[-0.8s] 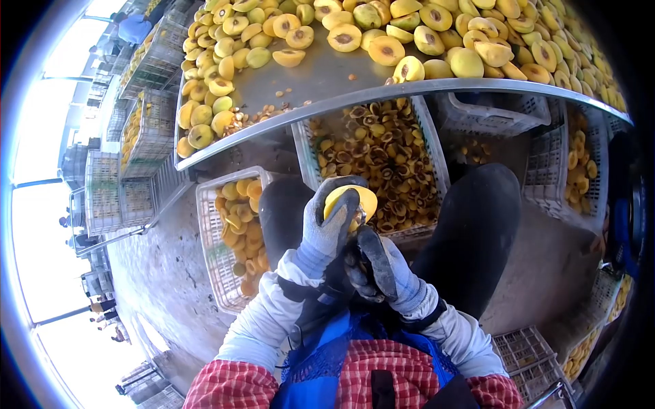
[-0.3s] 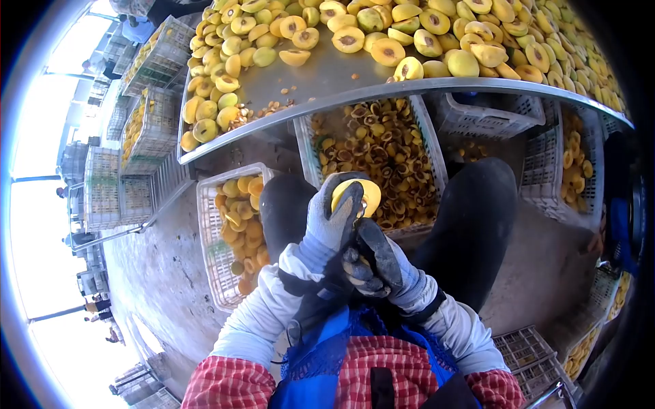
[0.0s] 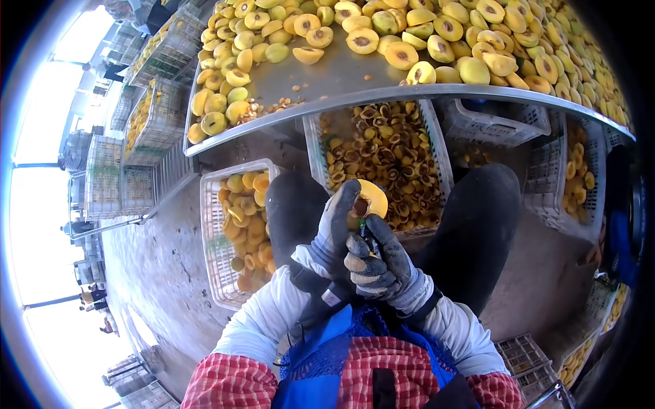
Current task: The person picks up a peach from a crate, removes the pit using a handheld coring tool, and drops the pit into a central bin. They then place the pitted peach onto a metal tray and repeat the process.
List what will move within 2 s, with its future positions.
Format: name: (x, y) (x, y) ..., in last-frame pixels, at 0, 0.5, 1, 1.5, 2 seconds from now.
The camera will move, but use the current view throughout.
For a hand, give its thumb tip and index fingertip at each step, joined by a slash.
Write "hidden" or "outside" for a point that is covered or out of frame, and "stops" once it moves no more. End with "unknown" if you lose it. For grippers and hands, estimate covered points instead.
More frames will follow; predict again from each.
yellow peach half: (368, 201) (339, 202) hidden hidden hidden
coring tool with green collar: (367, 237) (363, 220) (393, 112) (423, 87) (420, 94)
brown peach pit: (359, 208) (362, 194) hidden hidden hidden
left hand: (349, 184)/(365, 190) (324, 196)/(329, 185) (318, 78)/(309, 49) (432, 3)/outside (345, 48)/(334, 33)
right hand: (374, 219)/(362, 251) (375, 211)/(361, 250) (391, 129)/(381, 134) (416, 98)/(406, 84) (418, 101)/(406, 106)

